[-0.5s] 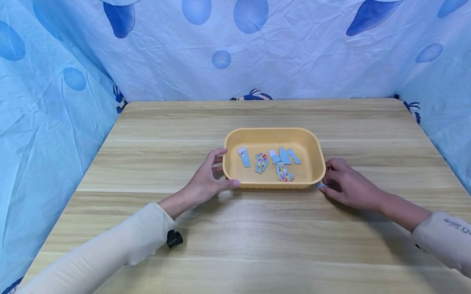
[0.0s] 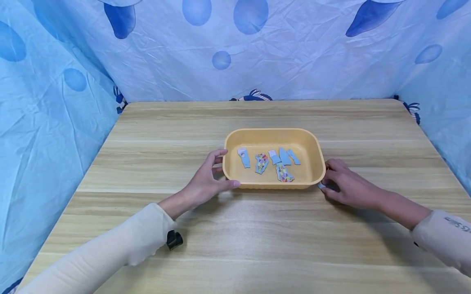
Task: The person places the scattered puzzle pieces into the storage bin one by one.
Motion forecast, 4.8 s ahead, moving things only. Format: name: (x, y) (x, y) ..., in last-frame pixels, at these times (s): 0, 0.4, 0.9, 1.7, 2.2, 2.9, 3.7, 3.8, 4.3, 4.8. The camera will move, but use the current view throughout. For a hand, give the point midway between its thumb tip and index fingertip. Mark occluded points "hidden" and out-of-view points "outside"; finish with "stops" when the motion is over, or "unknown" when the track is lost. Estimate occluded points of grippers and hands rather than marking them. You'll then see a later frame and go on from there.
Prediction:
small light blue puzzle piece: (322, 186) (322, 186) (329, 176) (341, 158) (344, 151) (329, 145) (306, 150) (303, 152) (297, 159) (298, 173)
right hand: (321, 190) (321, 190) (330, 180) (344, 162) (346, 155) (331, 148) (307, 153) (305, 154) (298, 162) unknown

